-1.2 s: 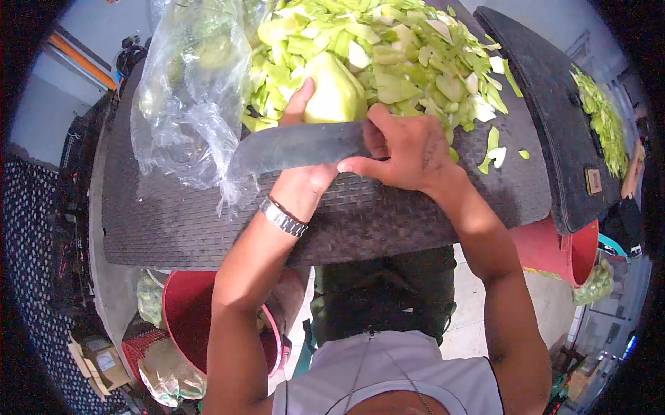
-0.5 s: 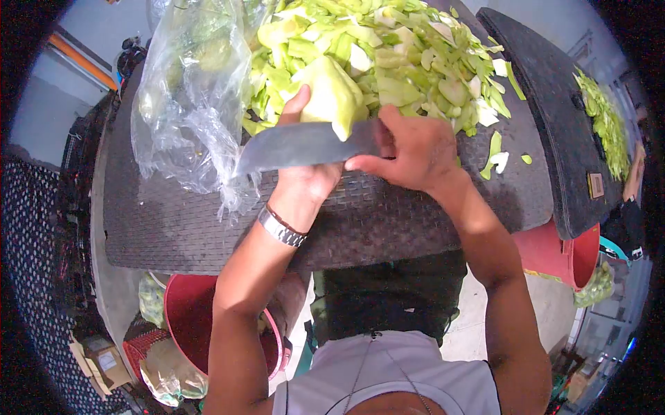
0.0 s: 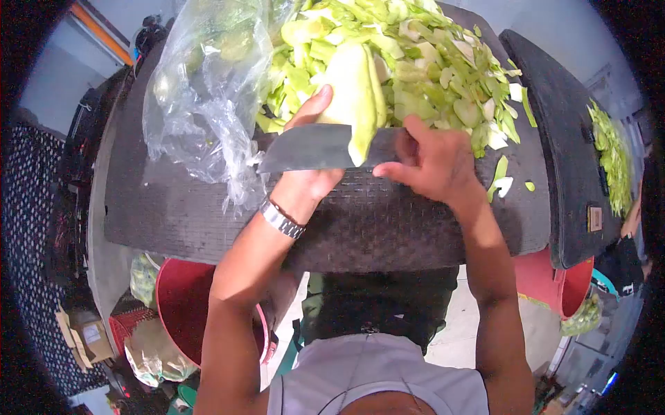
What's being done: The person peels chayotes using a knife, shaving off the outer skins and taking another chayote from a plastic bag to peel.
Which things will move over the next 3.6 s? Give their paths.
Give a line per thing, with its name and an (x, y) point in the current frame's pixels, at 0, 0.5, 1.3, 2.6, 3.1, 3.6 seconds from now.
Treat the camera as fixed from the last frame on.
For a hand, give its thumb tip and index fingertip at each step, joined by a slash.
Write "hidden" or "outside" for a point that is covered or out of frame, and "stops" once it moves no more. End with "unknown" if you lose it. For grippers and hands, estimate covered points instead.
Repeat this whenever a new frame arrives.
pale green peeled chayote: (348, 91) (349, 119) (342, 104) (351, 110) (352, 118) (361, 110)
large kitchen knife: (341, 146) (346, 111) (424, 63) (460, 61) (428, 51) (408, 100)
left hand: (319, 86)/(353, 81) (309, 98)/(344, 90) (312, 86)/(349, 82) (320, 88)/(354, 85) (306, 87)/(367, 87) (342, 99)/(365, 94)
right hand: (375, 169)/(413, 149) (389, 146)/(416, 125) (439, 94)/(460, 110) (456, 90)/(451, 107) (427, 102)/(426, 110) (399, 126)/(413, 134)

